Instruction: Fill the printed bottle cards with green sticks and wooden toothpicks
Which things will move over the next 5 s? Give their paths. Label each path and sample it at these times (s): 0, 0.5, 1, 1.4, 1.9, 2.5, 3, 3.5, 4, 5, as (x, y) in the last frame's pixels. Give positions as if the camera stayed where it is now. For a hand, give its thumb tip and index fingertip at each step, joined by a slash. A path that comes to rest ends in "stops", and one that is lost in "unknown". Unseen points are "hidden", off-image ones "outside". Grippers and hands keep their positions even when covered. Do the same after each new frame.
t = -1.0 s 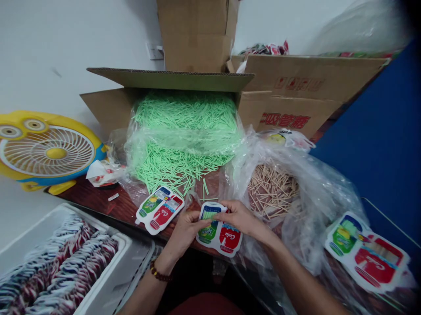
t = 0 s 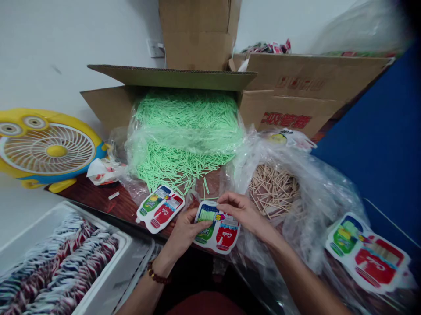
printed cola bottle card: (216, 227) (216, 229) (216, 230) (213, 227) (213, 224) (209, 227) (222, 233) (222, 232) (230, 226) (245, 241)
bunch of green sticks: (207, 215) (205, 217) (205, 217) (203, 215) (201, 212) (199, 212) (208, 212) (214, 216) (222, 213) hidden
single green stick: (211, 198) (211, 198) (211, 198) (210, 197) (214, 191) (202, 204) hidden hidden hidden hidden
left hand: (212, 222)/(213, 213) (210, 223)/(213, 216) (209, 223)/(212, 217) (207, 220)/(209, 218) (204, 222)/(205, 215) (205, 219)/(206, 212) (214, 222)/(216, 216) (219, 220)/(220, 218) (229, 225)/(229, 215) (248, 229)/(245, 231)
right hand: (220, 207)/(219, 207) (214, 204)/(214, 211) (218, 205)/(218, 212) (221, 204)/(218, 209) (219, 178)/(219, 182) (207, 206)/(207, 213) (210, 204)/(211, 215) (225, 215)/(223, 219) (230, 208)/(228, 212) (254, 221)/(258, 230)

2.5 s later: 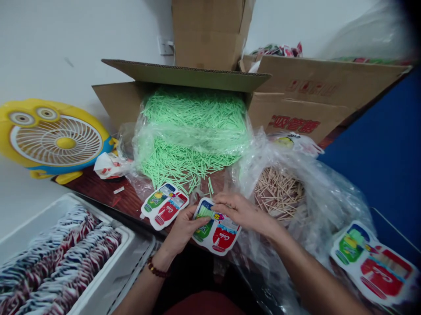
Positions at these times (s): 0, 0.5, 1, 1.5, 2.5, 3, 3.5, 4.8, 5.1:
printed cola bottle card: (216, 227) (229, 234) (229, 233) (236, 227) (252, 244) (240, 238) (236, 235) (236, 243) (234, 243)
bunch of green sticks: (205, 212) (215, 212) (220, 217) (228, 213) hidden hidden hidden hidden hidden
left hand: (211, 218)/(212, 212) (221, 222)/(222, 216) (225, 221)/(226, 219) (236, 226)/(235, 216) (255, 231)/(252, 233) (246, 226)/(239, 229) (240, 222)/(235, 226) (238, 229)/(235, 231) (238, 228)/(235, 229)
right hand: (214, 206)/(214, 213) (218, 205)/(218, 215) (232, 216)/(229, 220) (237, 210)/(235, 213) (261, 224)/(264, 233) (264, 182)/(269, 182) unknown

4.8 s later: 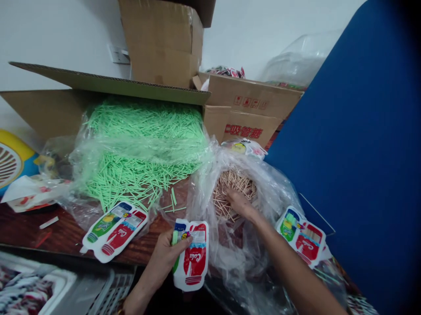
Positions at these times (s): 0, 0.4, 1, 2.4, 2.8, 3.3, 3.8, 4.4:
printed cola bottle card: (190, 255) (188, 255) (190, 251) (200, 265) (198, 263) (193, 251) (189, 241) (190, 238)
bunch of wooden toothpicks: hidden (228, 190) (230, 182) hidden (223, 219) (201, 230) (199, 228) (199, 227)
left hand: (192, 239)/(191, 242) (192, 237)/(190, 240) (194, 236)/(191, 240) (204, 243)/(204, 246) (203, 243)/(204, 244) (200, 234)/(201, 231) (195, 228)/(194, 225) (194, 229)/(192, 222)
right hand: (225, 195)/(223, 195) (231, 197)/(225, 194) (227, 182)/(225, 186) unknown

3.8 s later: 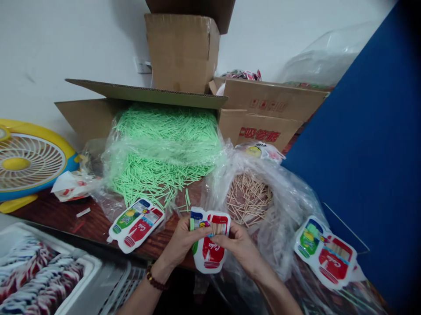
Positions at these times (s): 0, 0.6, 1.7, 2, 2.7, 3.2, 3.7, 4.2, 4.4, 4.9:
printed cola bottle card: (209, 240) (209, 236) (214, 235) (248, 232) (324, 251) (324, 247) stops
bunch of wooden toothpicks: (218, 228) (218, 227) (229, 229) (249, 231) (297, 238) (331, 243) stops
printed cola bottle card: (136, 225) (136, 225) (136, 225) (136, 225) (136, 225) (136, 225) (139, 223) (137, 223) (136, 220) (123, 213)
left hand: (211, 229)/(210, 226) (210, 230)/(207, 223) (215, 231)/(212, 225) (220, 232)/(221, 222) (197, 221)/(197, 218) (137, 210)/(138, 206) (128, 213)/(128, 209) (129, 210)/(129, 209) (127, 208)/(126, 209) (119, 205)/(117, 203)
right hand: (214, 237)/(212, 225) (212, 235)/(212, 225) (221, 232)/(219, 225) (266, 235)/(264, 231) (316, 225)/(324, 217) (219, 194)/(214, 195) (164, 190)/(164, 191) (152, 184)/(153, 184) (154, 184)/(156, 183) (170, 174)/(167, 177)

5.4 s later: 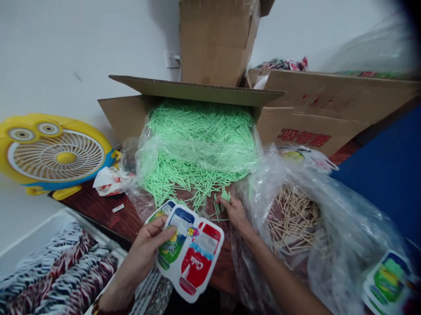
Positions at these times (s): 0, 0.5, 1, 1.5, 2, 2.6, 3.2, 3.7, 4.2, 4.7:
printed cola bottle card: (189, 250) (213, 287) (221, 295) (221, 297) (224, 297) (243, 311) (242, 311) (238, 301) (241, 280) (228, 275)
bunch of green sticks: (225, 195) (222, 202) (231, 206) (238, 228) (228, 236) (258, 234) (253, 236) (244, 237) (232, 243) (215, 243)
left hand: (178, 229)/(180, 223) (206, 258)/(209, 255) (215, 251)/(214, 251) (221, 251)/(218, 251) (221, 252)/(214, 258) (230, 260)/(222, 277) (232, 258)/(227, 272) (228, 251)/(227, 253) (223, 242)/(225, 241) (211, 238)/(215, 236)
right hand: (222, 198)/(218, 202) (220, 204)/(217, 204) (227, 202)/(225, 201) (233, 226)/(229, 226) (228, 246)/(227, 247) (260, 227)/(256, 223) (253, 230)/(248, 224) (246, 234)/(238, 225) (233, 227)/(222, 224) (224, 219)/(216, 218)

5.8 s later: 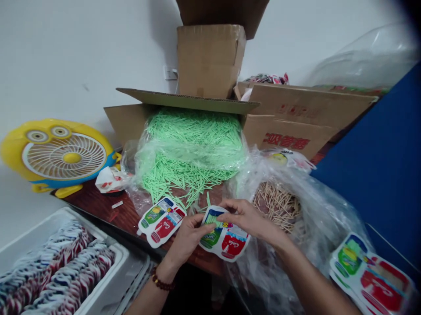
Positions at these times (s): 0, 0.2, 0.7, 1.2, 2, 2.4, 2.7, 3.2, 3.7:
printed cola bottle card: (224, 234) (227, 234) (235, 236) (242, 240) (240, 255) (248, 262) (247, 260) (256, 257) (261, 253)
bunch of green sticks: (214, 221) (219, 221) (226, 219) (231, 223) hidden hidden hidden hidden hidden
left hand: (216, 226)/(217, 223) (221, 225)/(221, 224) (229, 224)/(227, 225) (238, 232)/(237, 226) (246, 244)/(242, 243) (253, 250)/(249, 254) (252, 252)/(248, 252) (257, 250)/(259, 257) (261, 245)/(270, 247)
right hand: (220, 217)/(218, 216) (224, 214)/(227, 220) (233, 220)/(235, 220) (239, 225)/(241, 226) (248, 237)/(250, 242) (255, 242)/(258, 249) (254, 241)/(258, 249) (296, 249)/(282, 237) (267, 228)/(264, 229)

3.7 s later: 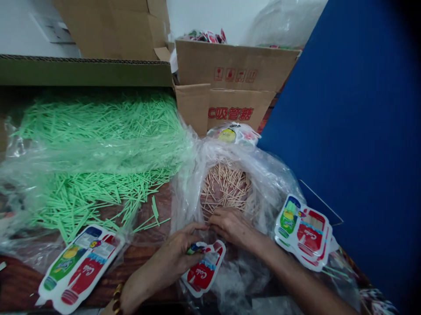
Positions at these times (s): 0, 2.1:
right hand: (216, 223)/(213, 225) (264, 207)/(262, 211)

